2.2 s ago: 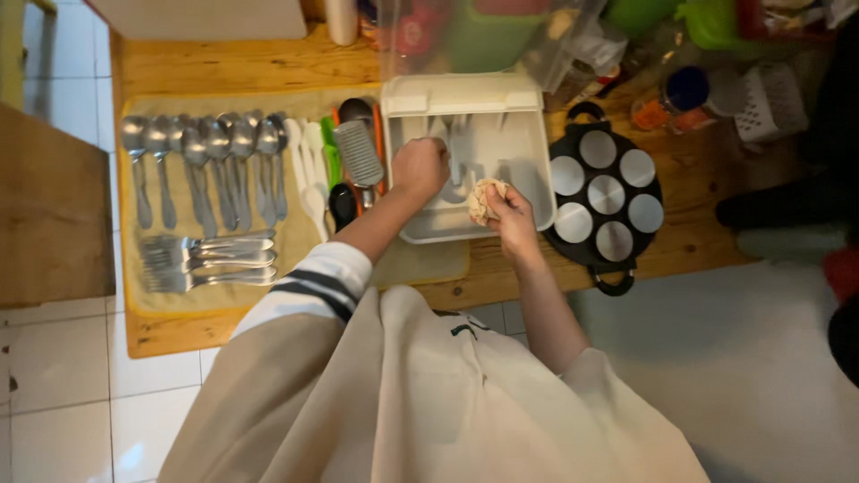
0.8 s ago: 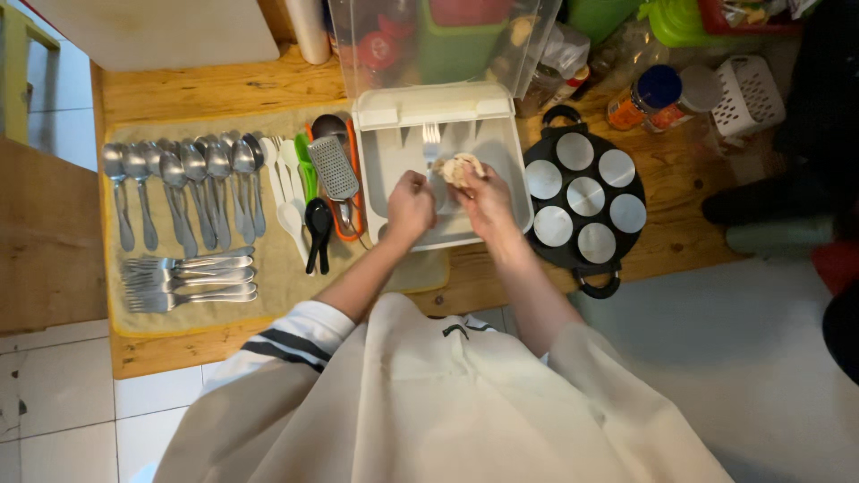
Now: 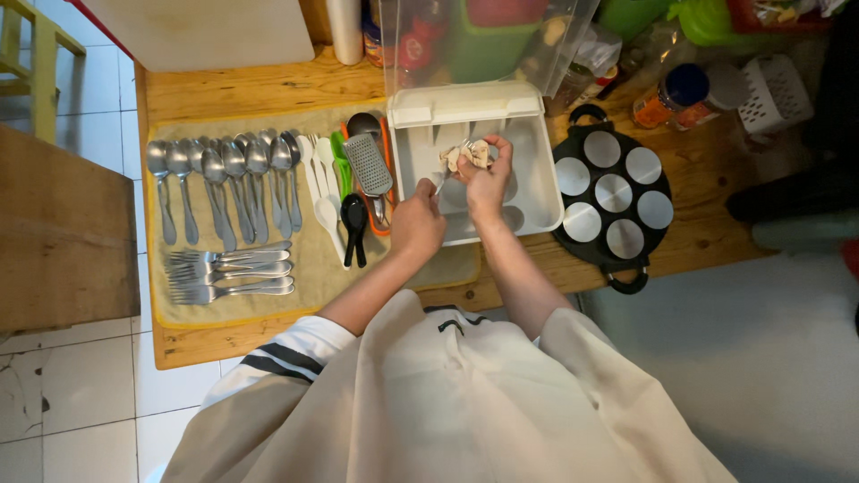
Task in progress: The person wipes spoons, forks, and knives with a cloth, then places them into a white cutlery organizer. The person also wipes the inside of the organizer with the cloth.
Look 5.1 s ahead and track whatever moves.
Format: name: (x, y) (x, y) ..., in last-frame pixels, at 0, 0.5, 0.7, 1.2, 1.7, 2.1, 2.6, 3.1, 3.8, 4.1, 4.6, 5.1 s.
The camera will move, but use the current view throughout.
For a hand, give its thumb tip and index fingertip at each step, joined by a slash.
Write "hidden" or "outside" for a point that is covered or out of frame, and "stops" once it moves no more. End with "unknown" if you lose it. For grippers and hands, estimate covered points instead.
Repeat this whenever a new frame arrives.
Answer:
crumpled beige cloth: (467, 156) (462, 157) (442, 192) (474, 174) (455, 178) (434, 203) (429, 216) (438, 207) (436, 209) (452, 214) (543, 201) (542, 112)
metal fork: (444, 180) (427, 200) (426, 204) (411, 169) (437, 193) (400, 185) (378, 203) (276, 209) (220, 268) (225, 268) hidden hidden
left hand: (434, 199)/(435, 196) (415, 221)/(416, 212) (424, 219)/(422, 210) (405, 190)/(407, 190) (419, 189)/(413, 183) (379, 146)/(379, 151) (340, 146)/(340, 150) (228, 181)/(227, 184) (192, 274)/(176, 275) (193, 276)/(166, 274) (179, 250)/(212, 284) (420, 207)/(397, 173)
right hand: (460, 156)/(489, 138) (458, 169)/(451, 147) (443, 199)/(434, 199) (467, 171)/(469, 164) (439, 182)/(460, 146) (423, 207)/(428, 155) (417, 222)/(417, 173) (425, 211)/(425, 190) (426, 208)/(427, 194) (460, 200)/(455, 191) (542, 204)/(562, 195) (532, 122)/(535, 104)

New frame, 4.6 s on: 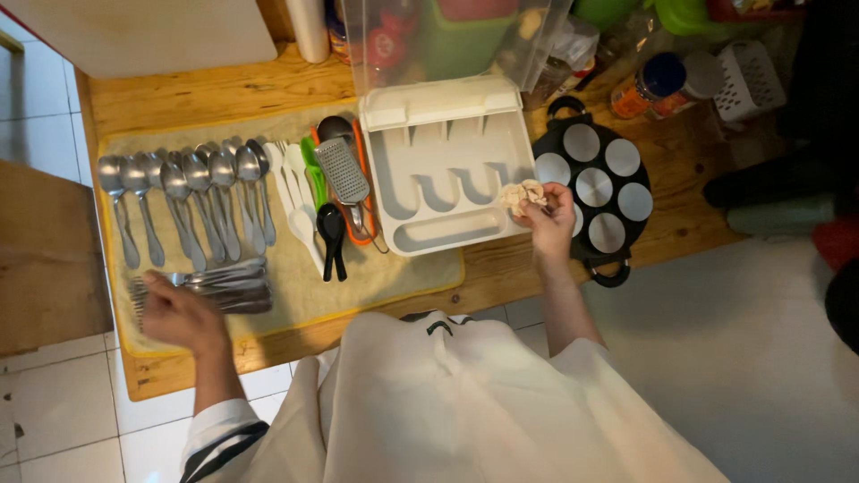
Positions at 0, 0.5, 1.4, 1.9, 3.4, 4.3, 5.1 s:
crumpled beige cloth: (523, 197) (519, 104) (416, 121) (465, 113) (481, 89) (436, 141) (522, 172)
left hand: (143, 273)/(183, 306) (399, 210)/(373, 176) (389, 207)/(374, 169) (388, 208)/(369, 168) (391, 210)/(370, 168) (403, 153)/(408, 134) (466, 233)/(456, 193)
right hand: (523, 201)/(542, 191) (509, 115)/(511, 97) (420, 128)/(409, 118) (464, 129)/(461, 108) (482, 96)/(478, 85) (448, 137)/(445, 120) (522, 187)/(526, 171)

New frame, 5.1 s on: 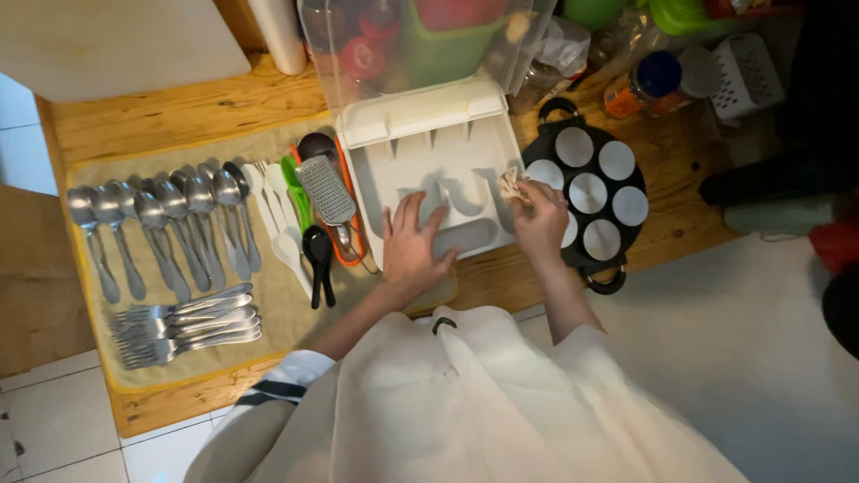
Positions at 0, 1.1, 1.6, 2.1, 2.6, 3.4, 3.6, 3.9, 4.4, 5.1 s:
crumpled beige cloth: (513, 184) (484, 123) (473, 130) (475, 153) (496, 189) (508, 210) (503, 212) (510, 210) (453, 166) (461, 145)
left hand: (456, 251)/(445, 211) (464, 263)/(449, 208) (442, 234)/(449, 209) (439, 262)/(448, 205) (445, 260)/(446, 203) (442, 271)/(448, 208) (443, 270)/(448, 208) (444, 269)/(447, 208) (442, 269)/(447, 207) (444, 261)/(449, 211)
right hand: (513, 199)/(517, 183) (438, 136)/(478, 124) (439, 149)/(458, 114) (456, 163)/(474, 160) (468, 218)/(498, 216) (472, 226)/(504, 231) (475, 221)/(504, 232) (514, 175)/(521, 206) (471, 171)/(469, 163) (400, 151)/(444, 131)

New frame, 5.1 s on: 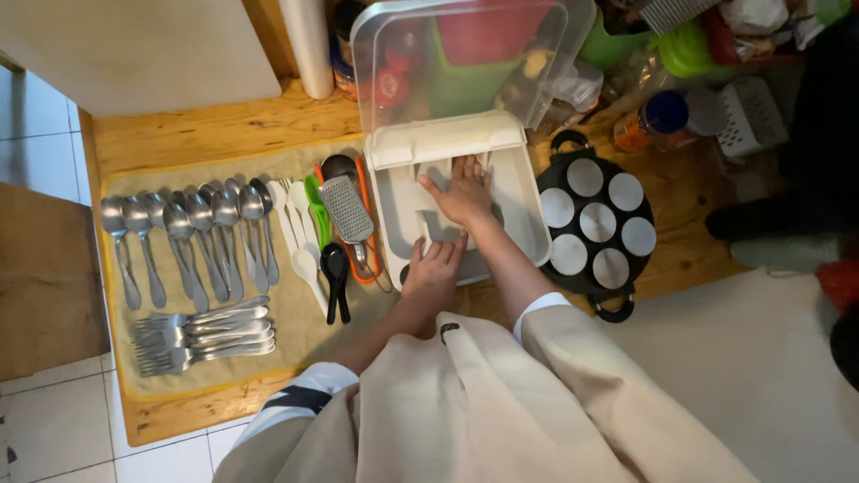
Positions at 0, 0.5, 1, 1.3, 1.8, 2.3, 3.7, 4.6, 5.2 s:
crumpled beige cloth: (478, 170) (463, 166) (469, 204) (468, 217) (481, 217) (431, 193) (422, 173) (439, 237) (419, 178)
left hand: (456, 282)/(464, 234) (453, 263)/(465, 233) (453, 279)/(462, 238) (456, 290)/(461, 239) (458, 287)/(466, 233) (460, 287)/(463, 248) (452, 286)/(442, 241) (456, 288)/(428, 239) (455, 291)/(431, 233)
right hand: (419, 174)/(461, 157) (443, 175)/(448, 153) (455, 211)/(475, 223) (450, 225)/(472, 236) (473, 214)/(480, 208) (436, 199)/(437, 188) (421, 186)/(415, 172) (434, 231)/(435, 236) (435, 162)/(427, 154)

